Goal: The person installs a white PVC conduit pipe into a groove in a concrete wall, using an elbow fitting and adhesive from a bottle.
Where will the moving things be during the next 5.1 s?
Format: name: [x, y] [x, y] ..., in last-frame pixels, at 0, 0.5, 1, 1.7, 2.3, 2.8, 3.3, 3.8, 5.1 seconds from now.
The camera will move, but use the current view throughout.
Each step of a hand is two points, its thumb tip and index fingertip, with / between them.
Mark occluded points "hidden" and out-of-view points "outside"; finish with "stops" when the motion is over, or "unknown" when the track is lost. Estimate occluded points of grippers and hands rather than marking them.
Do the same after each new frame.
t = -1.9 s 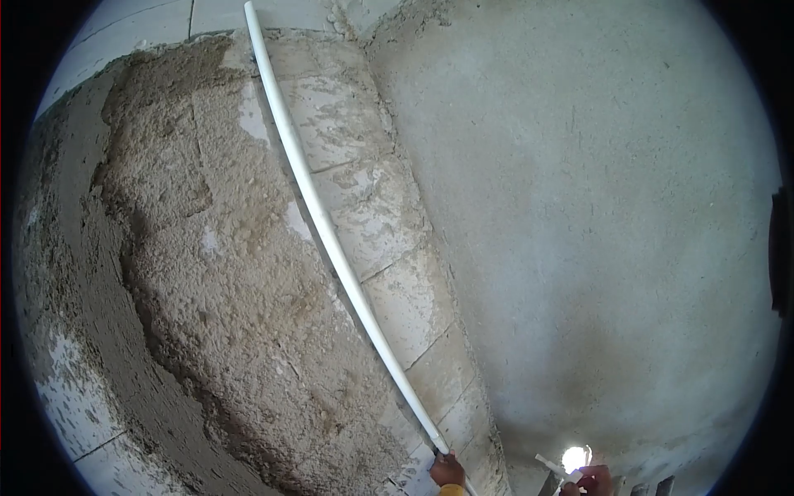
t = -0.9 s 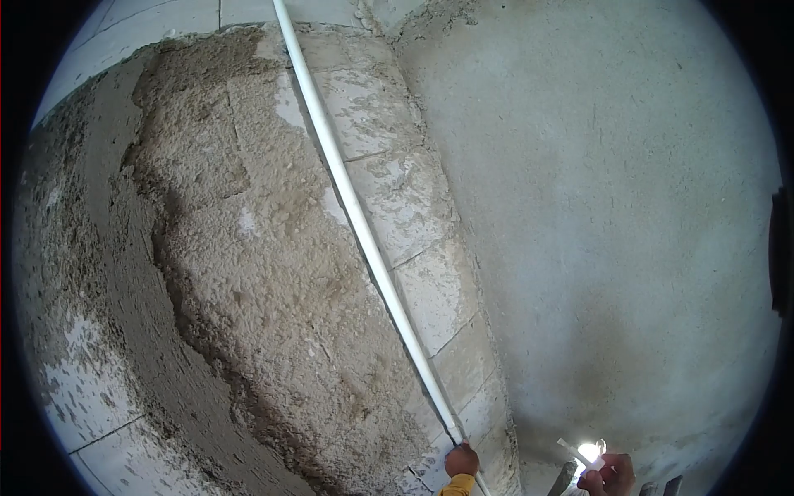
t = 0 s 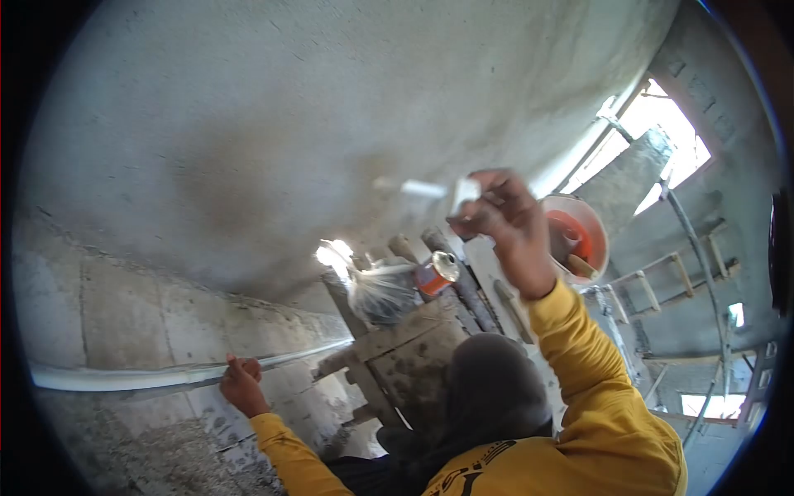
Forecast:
long white PVC pipe: [161, 376] [183, 375] [183, 375] [183, 375] [183, 375] [183, 375] [183, 375] hidden hidden
white adhesive cap with applicator: [449, 193] [486, 241] [454, 253] [449, 257] hidden hidden hidden hidden hidden
left hand: [227, 355]/[247, 361] [275, 361]/[285, 372] [280, 365]/[284, 370] [293, 356]/[292, 362] [276, 361]/[275, 358] unknown
right hand: [470, 210]/[470, 185] [485, 247]/[484, 233] [454, 258]/[452, 247] [449, 263]/[448, 251] [437, 243]/[435, 231] unknown

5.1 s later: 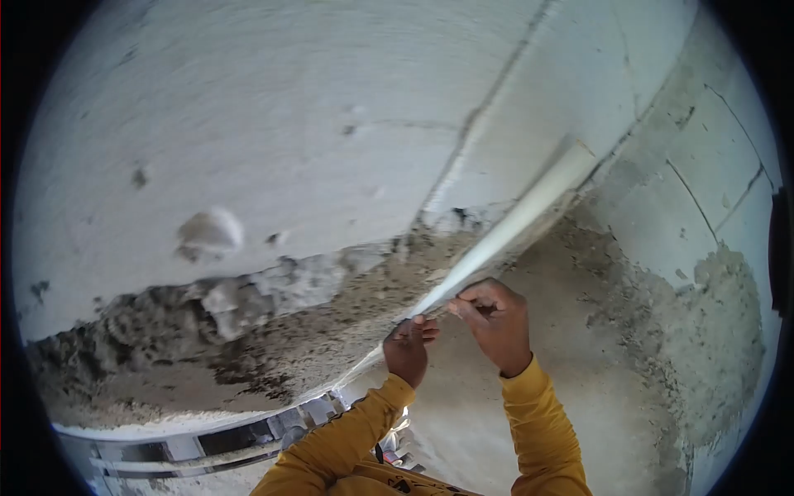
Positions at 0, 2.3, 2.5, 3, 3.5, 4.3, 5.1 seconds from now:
long white PVC pipe: [434, 298] hidden [425, 306] [429, 315] [436, 311] [438, 321] [460, 315]

